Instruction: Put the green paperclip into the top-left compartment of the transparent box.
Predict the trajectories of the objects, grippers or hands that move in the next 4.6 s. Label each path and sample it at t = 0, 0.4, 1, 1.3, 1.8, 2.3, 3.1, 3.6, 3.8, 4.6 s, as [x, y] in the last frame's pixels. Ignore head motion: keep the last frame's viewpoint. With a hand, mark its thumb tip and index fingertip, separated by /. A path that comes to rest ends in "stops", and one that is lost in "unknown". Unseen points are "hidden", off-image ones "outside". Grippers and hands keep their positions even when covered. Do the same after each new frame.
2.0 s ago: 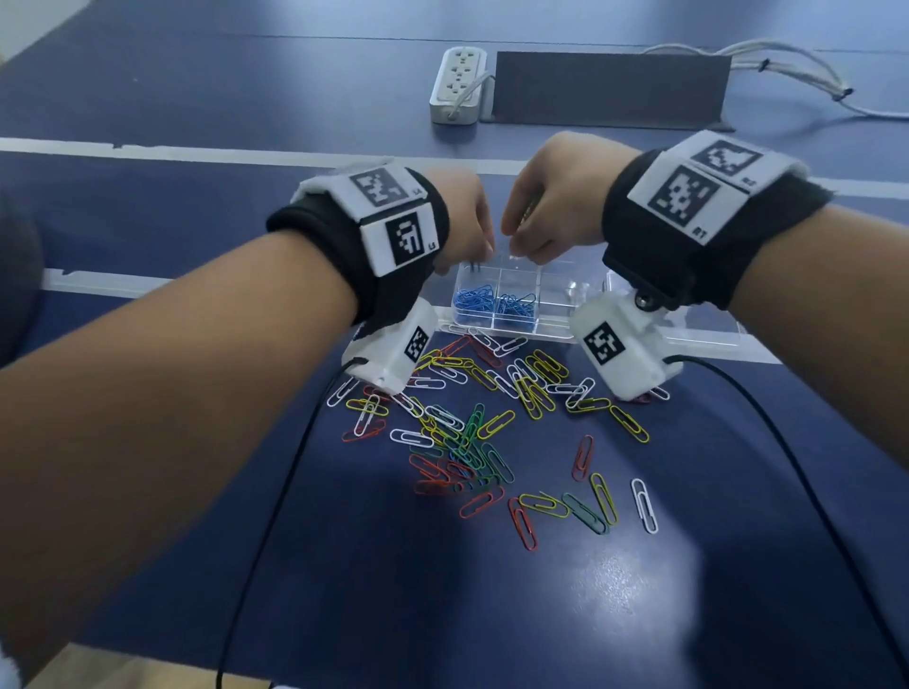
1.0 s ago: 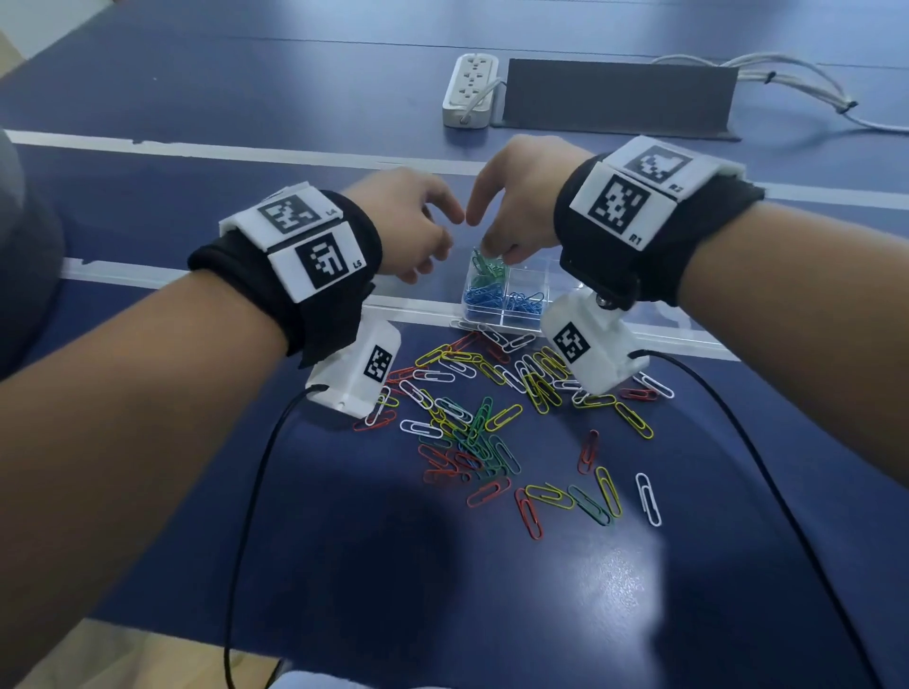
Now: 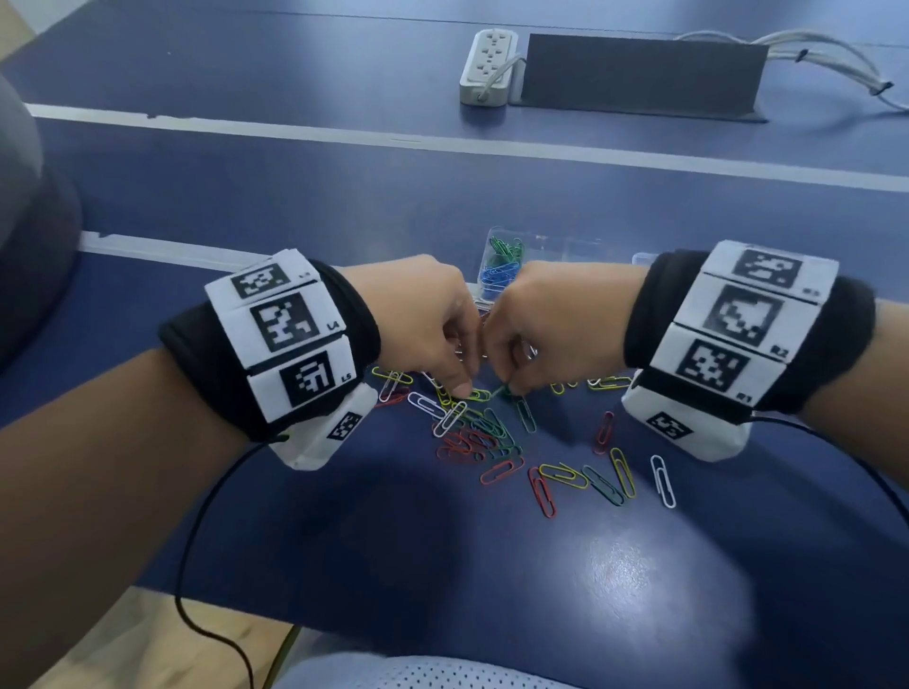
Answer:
bunch of green paperclips: [500, 392] [515, 376] [516, 367] [523, 375] [535, 389] [538, 396] hidden hidden hidden hidden
bunch of green paperclips: hidden hidden hidden hidden hidden hidden [421, 400] [419, 366] [446, 363] hidden
left hand: [481, 390]/[473, 374] [462, 380]/[459, 379] [486, 392]/[478, 383] [475, 388]/[467, 389] [458, 359]/[488, 370] [457, 415]/[437, 403] [434, 405]/[422, 399] [438, 395]/[431, 390] [448, 396]/[475, 380] [497, 411]/[489, 413]
right hand: [499, 386]/[496, 386] [526, 354]/[502, 366] [504, 376]/[500, 379] [521, 351]/[531, 364] [532, 391]/[508, 387] [533, 407]/[542, 392] [516, 409]/[538, 391] [508, 365]/[485, 383] [536, 319]/[520, 346] [519, 337]/[523, 342]

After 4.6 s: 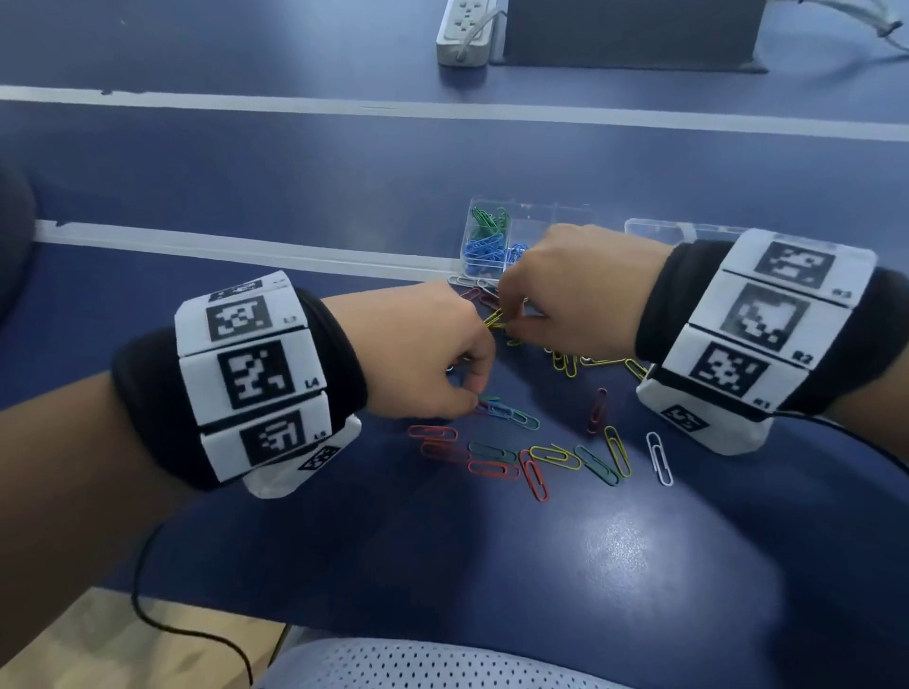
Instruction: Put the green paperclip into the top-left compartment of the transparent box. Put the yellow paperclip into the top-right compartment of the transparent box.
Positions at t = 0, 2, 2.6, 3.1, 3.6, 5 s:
green paperclip: [491, 453] [491, 453] [491, 453] [491, 453] [491, 453] [471, 454]
bunch of green paperclips: hidden [510, 186] [490, 219] stops
left hand: [485, 393]/[476, 396] [491, 176]/[503, 121] [460, 185]/[486, 145] [471, 191]/[505, 154] [515, 241]/[524, 245] [484, 400]/[447, 390]
right hand: [505, 314]/[510, 320] [491, 151]/[494, 150] [475, 159]/[461, 167] [526, 179]/[472, 195] [563, 266]/[532, 281] [469, 427]/[482, 416]

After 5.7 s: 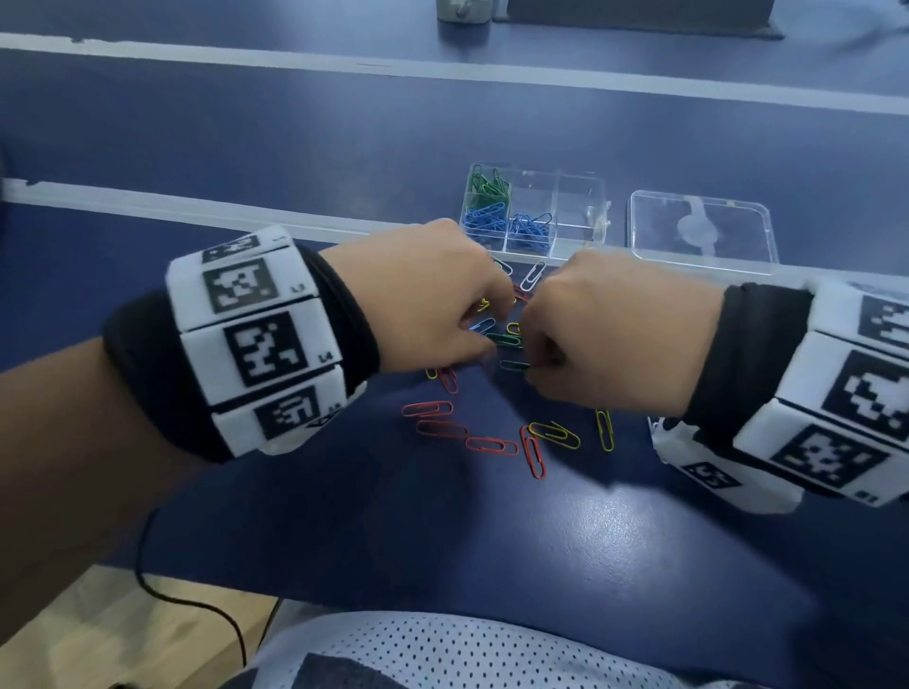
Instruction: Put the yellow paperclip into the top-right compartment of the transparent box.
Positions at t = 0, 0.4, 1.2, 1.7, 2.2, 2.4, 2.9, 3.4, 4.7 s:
green paperclip: [514, 367] [513, 344] hidden hidden hidden hidden hidden hidden hidden
yellow paperclip: hidden [520, 342] [499, 375] stops
left hand: [501, 347]/[502, 333] [492, 337]/[489, 345] [454, 187]/[494, 176] [484, 172]/[491, 175] [535, 279]/[515, 281] [528, 284]/[488, 276] [510, 285]/[498, 291] [509, 251]/[543, 255] [530, 305]/[531, 297]
right hand: [521, 362]/[563, 353] [566, 283]/[582, 287] [494, 148]/[479, 146] [547, 144]/[508, 157] [611, 306]/[602, 317] [627, 322]/[634, 319] [636, 318]/[612, 318] [579, 281]/[606, 271] [618, 248]/[598, 275]

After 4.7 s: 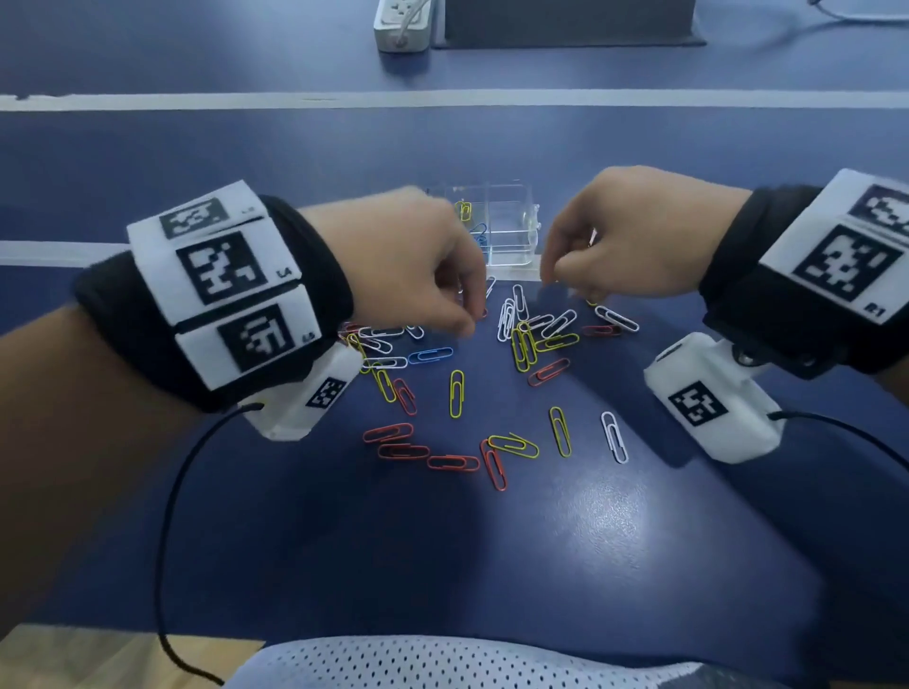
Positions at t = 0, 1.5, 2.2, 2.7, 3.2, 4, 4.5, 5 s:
bunch of yellow paperclips: hidden [491, 173] [463, 210] stops
bunch of yellow paperclips: hidden hidden hidden [381, 310] [387, 309] [340, 264] [366, 278] [384, 212]
bunch of yellow paperclips: hidden [542, 345] [542, 345] [542, 345] [542, 345] [536, 345] [519, 343] [501, 297]
left hand: [479, 323]/[480, 315] [430, 208]/[452, 183] [455, 163]/[456, 139] [441, 243]/[430, 252] [401, 321]/[416, 305] [366, 276]/[375, 286] [380, 305]/[395, 288] [398, 224]/[420, 197]
right hand: [558, 261]/[543, 288] [471, 170]/[460, 159] [476, 138]/[450, 130] [549, 176]/[530, 194] [579, 275]/[552, 280] [560, 339]/[550, 356] [528, 326]/[505, 346] [502, 307]/[468, 314]

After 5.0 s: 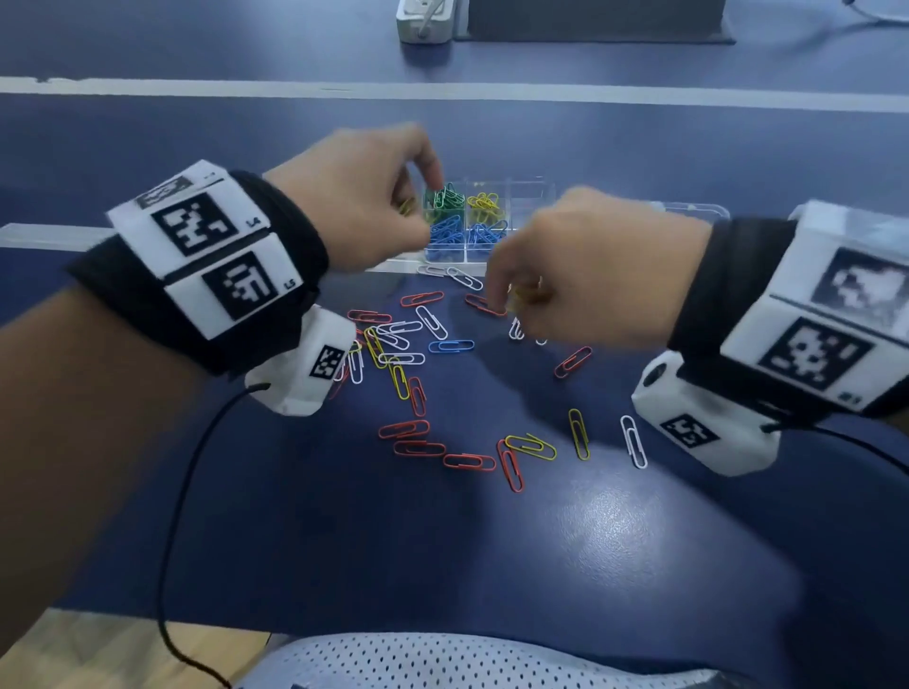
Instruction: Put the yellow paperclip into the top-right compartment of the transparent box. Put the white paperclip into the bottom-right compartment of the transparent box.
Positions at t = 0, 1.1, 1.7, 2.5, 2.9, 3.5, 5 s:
yellow paperclip: [578, 433] [578, 433] [578, 433] [578, 433] [578, 433] [578, 433] [585, 463]
bunch of yellow paperclips: [406, 206] [482, 202] [482, 202] hidden hidden hidden hidden
bunch of yellow paperclips: [523, 296] [488, 203] [488, 203] hidden hidden hidden hidden
bunch of yellow paperclips: [374, 345] [374, 345] [374, 345] [374, 345] [374, 345] [374, 345] [480, 222]
left hand: [420, 218]/[443, 192] [459, 164]/[477, 114] [471, 160]/[501, 105] [373, 341]/[349, 335] [344, 341]/[363, 331] [362, 303]/[357, 338] [483, 246]/[507, 229]
right hand: [524, 306]/[488, 312] [497, 128]/[476, 119] [528, 152]/[482, 133] [361, 389]/[410, 358] [384, 351]/[435, 345] [452, 333]/[406, 330] [559, 422]/[584, 423]

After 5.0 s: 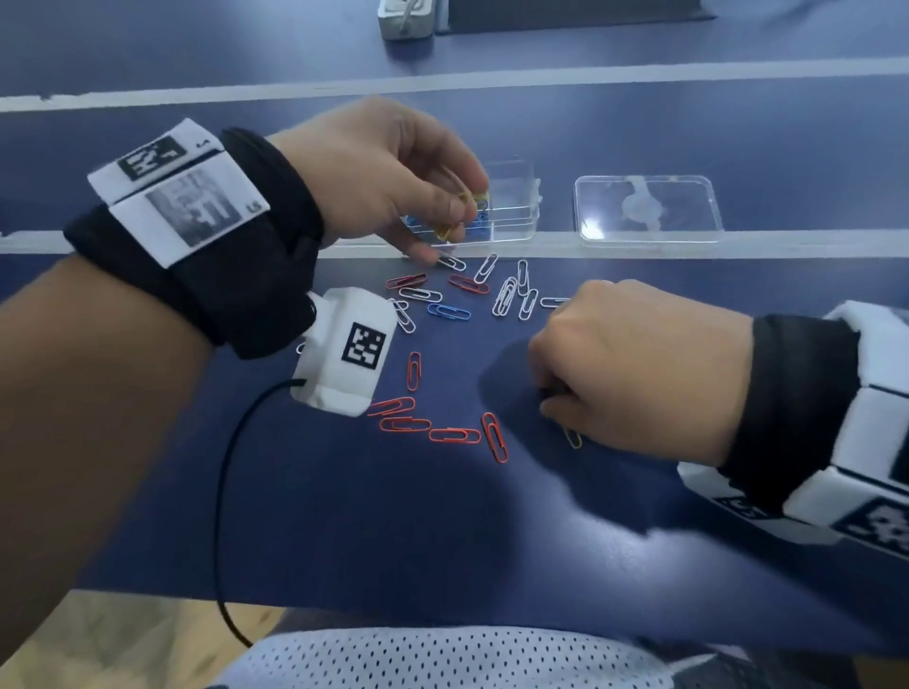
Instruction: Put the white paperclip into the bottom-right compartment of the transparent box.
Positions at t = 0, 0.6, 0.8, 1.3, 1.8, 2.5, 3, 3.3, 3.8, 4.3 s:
yellow paperclip: [571, 433] [526, 294] [512, 251] [480, 154] hidden hidden hidden hidden hidden hidden
bunch of yellow paperclips: [456, 199] [470, 184] hidden hidden hidden hidden hidden hidden hidden hidden
blue paperclip: [449, 311] [449, 311] [449, 311] [449, 311] [449, 311] [434, 312] [421, 215] hidden hidden hidden
bunch of white paperclips: hidden hidden hidden [381, 314] [381, 314] [381, 314] [379, 307] [380, 301] [397, 261] [406, 251]
white paperclip: [523, 277] [523, 277] [523, 277] [523, 277] [523, 277] [523, 277] [523, 277] [523, 277] [494, 254] hidden
left hand: [460, 222]/[481, 204] [486, 143]/[516, 141] [475, 148]/[519, 149] [440, 145]/[465, 136] [420, 188]/[429, 186] [370, 288]/[373, 282] [367, 305]/[362, 310] [364, 295]/[367, 305] [387, 263]/[399, 265] [414, 280]/[417, 283]
right hand: [541, 391]/[564, 389] [577, 397]/[554, 400] [571, 351]/[532, 359] [483, 131]/[450, 131] [461, 145]/[428, 139] [437, 300]/[428, 309] [431, 199]/[401, 207] [436, 177]/[415, 185] [488, 262]/[468, 272] [506, 250]/[466, 262]

